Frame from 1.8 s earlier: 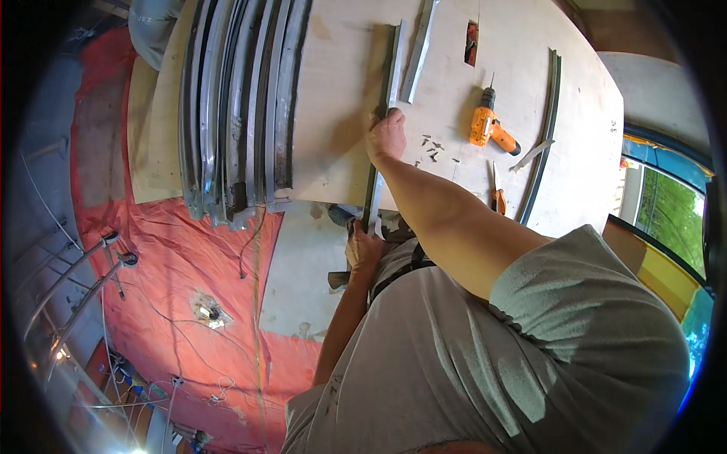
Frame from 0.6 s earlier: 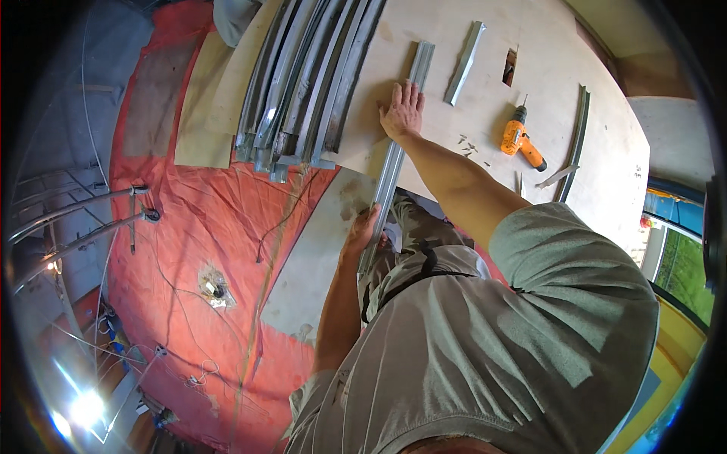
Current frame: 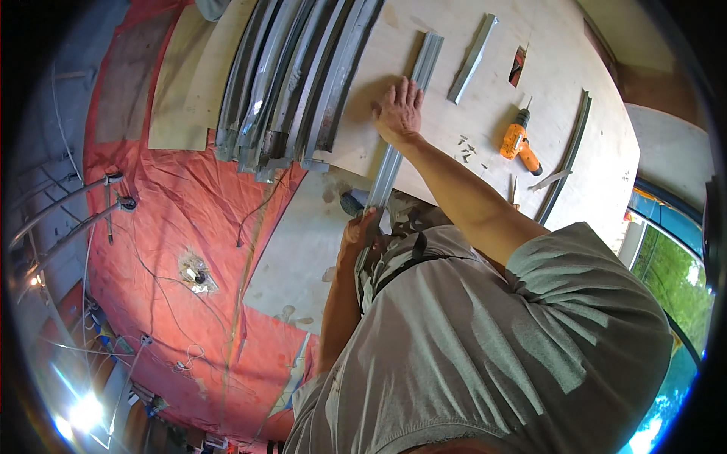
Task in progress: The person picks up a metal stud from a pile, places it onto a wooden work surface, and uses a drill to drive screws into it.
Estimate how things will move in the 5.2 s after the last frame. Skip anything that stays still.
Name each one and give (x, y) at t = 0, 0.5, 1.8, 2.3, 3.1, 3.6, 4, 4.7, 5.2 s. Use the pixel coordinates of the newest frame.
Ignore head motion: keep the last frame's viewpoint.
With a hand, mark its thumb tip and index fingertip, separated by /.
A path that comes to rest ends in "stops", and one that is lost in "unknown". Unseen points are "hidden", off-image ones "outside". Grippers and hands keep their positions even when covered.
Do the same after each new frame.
metal stud with end bracket: (393, 161) (393, 156) (438, 119) (562, 152) (616, 151) (610, 182) (598, 187) (570, 199) (579, 205)
left hand: (372, 210)/(377, 227) (372, 210)/(377, 234) (399, 191)/(388, 188) (526, 192)/(520, 193) (642, 163)/(620, 171) (604, 190)/(588, 190) (560, 197)/(542, 180) (435, 178)/(425, 183) (370, 119)/(366, 106)
right hand: (376, 104)/(393, 84) (358, 125)/(365, 99) (433, 215)/(457, 188) (535, 235)/(519, 201) (604, 202)/(595, 189) (606, 220)/(587, 188) (548, 217)/(547, 216) (534, 240)/(539, 240) (544, 226)/(547, 224)

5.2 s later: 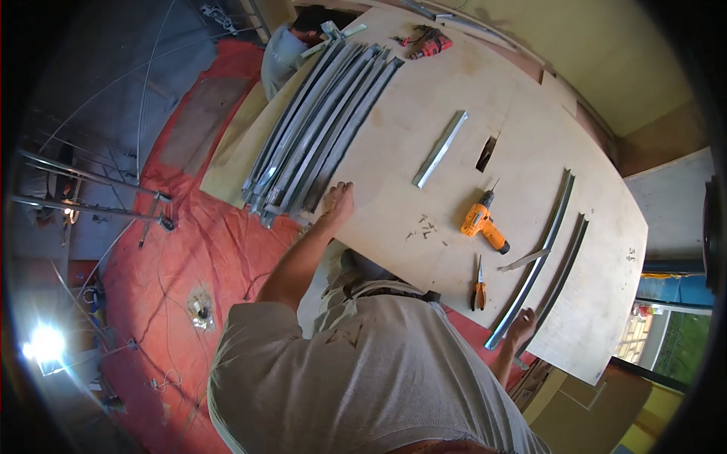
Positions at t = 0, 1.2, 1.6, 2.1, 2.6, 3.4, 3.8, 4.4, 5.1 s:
metal stud with end bracket: (350, 134) (382, 159) (390, 168) (384, 170) (379, 176) (393, 140) (418, 79) (411, 101) (424, 206)
left hand: (354, 197)/(353, 188) (380, 201)/(370, 171) (379, 222)/(367, 198) (371, 219)/(370, 206) (380, 227)/(372, 219) (374, 222)/(368, 208) (397, 214)/(377, 188) (335, 203)/(329, 187) (305, 245)/(303, 236)
right hand: (525, 311)/(530, 309) (468, 284)/(472, 280) (485, 264)/(488, 260) (490, 234)/(496, 217) (479, 231)/(488, 218) (482, 234)/(489, 221) (376, 167)/(405, 153) (410, 215)/(408, 181) (474, 186)/(457, 180)

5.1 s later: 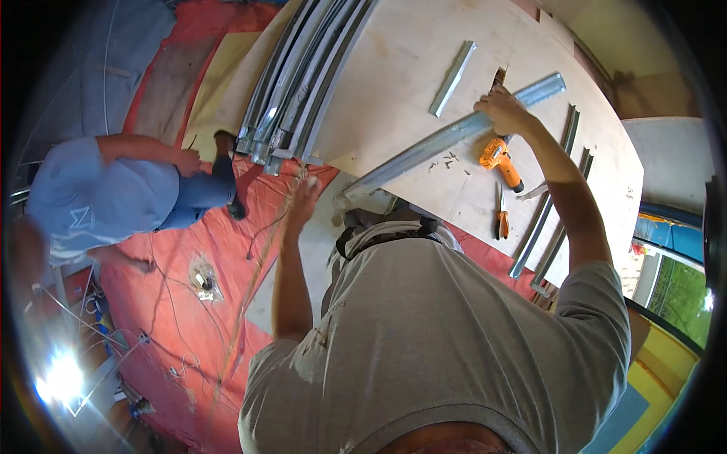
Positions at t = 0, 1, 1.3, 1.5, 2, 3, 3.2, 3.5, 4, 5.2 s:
metal stud with end bracket: (449, 136) (399, 111) (391, 115) (392, 110) (401, 112) (406, 119) (407, 120) (407, 121) (405, 125) (405, 111)
orange cordless drill: (498, 155) (498, 155) (498, 155) (499, 156) (504, 149) (387, 189) (388, 186) (389, 185) (378, 180) (389, 175)
left hand: (319, 189)/(315, 179) (355, 189)/(354, 192) (353, 190)/(348, 189) (352, 186)/(342, 183) (364, 184)/(347, 177) (375, 187)/(370, 195) (376, 188)/(370, 196) (377, 187)/(370, 197) (373, 190)/(372, 193) (379, 189)/(384, 171)
right hand: (497, 118)/(479, 110) (505, 118)/(498, 102) (509, 172)/(508, 154) (500, 167)/(500, 155) (507, 167)/(513, 156) (393, 212)/(405, 209) (395, 210)/(408, 208) (395, 208)/(407, 204) (389, 208)/(402, 201) (398, 202)/(404, 191)

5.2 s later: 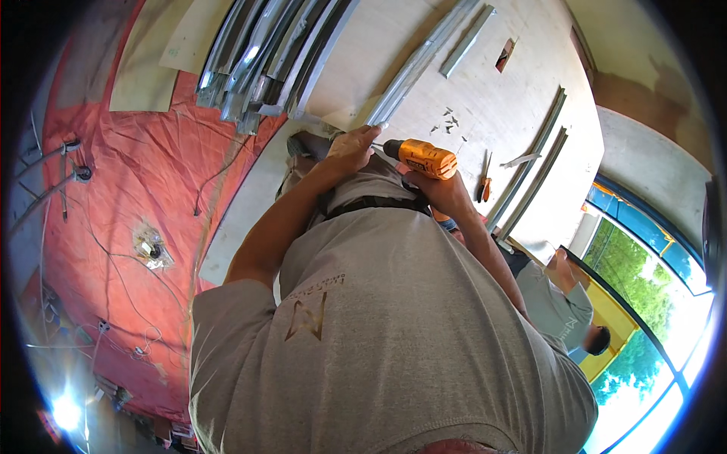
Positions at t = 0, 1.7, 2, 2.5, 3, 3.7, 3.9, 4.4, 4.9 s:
metal stud with end bracket: (415, 66) (426, 46) (423, 43) (426, 43) stops
orange cordless drill: (426, 160) (482, 77) (476, 66) (482, 65) (483, 56) (480, 63) (478, 66) (475, 70) (466, 76)
left hand: (373, 148)/(381, 128) (414, 54)/(412, 33) (418, 49)/(417, 36) (424, 49)/(423, 32) (417, 52)/(422, 30) (419, 49)/(420, 32) stops
right hand: (409, 174)/(411, 160) (476, 82)/(470, 85) (470, 72)/(467, 72) (472, 74)/(472, 70) (475, 64)/(471, 65) (469, 73)/(469, 71) (467, 74)/(468, 71) (464, 78)/(466, 75) (458, 84)/(464, 81)

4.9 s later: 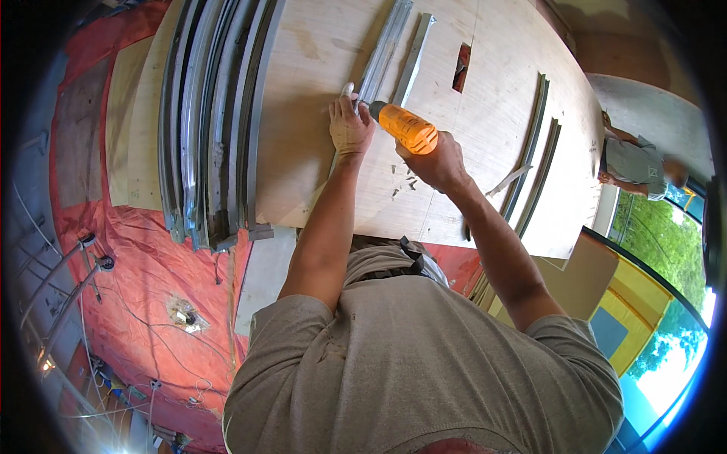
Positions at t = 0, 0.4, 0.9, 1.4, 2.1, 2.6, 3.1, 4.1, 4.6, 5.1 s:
orange cordless drill: (409, 129) (411, 127) (417, 124) (418, 128) (417, 118) (424, 124) (421, 125) (417, 130) (421, 130) (414, 124)

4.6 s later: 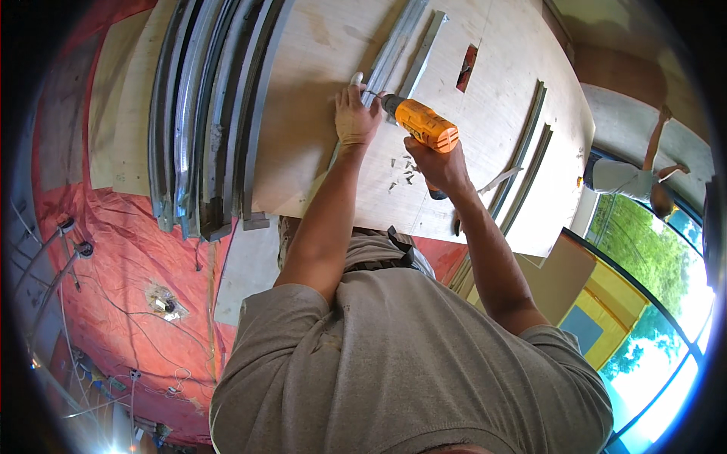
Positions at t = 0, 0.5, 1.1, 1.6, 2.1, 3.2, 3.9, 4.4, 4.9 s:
metal stud with end bracket: (374, 87) (373, 87) (374, 88) (372, 88) (373, 90) (372, 88) (369, 90) (356, 89) (338, 86)
orange cordless drill: (427, 127) (421, 121) (427, 124) (428, 123) (423, 128) (417, 126) (466, 157) (449, 150) (448, 146)
left hand: (378, 97)/(363, 85) (381, 96)/(362, 76) (381, 96)/(360, 76) (378, 94)/(361, 76) (380, 96)/(361, 76) (380, 95)/(360, 77) (371, 93)/(357, 77) (353, 95)/(342, 80) (347, 89)/(320, 81)
right hand: (409, 141)/(414, 132) (405, 138)/(411, 133) (410, 140)/(416, 131) (412, 140)/(415, 131) (409, 143)/(417, 138) (404, 142)/(413, 138) (462, 162)/(471, 155) (455, 156)/(461, 143) (462, 172)/(469, 165)

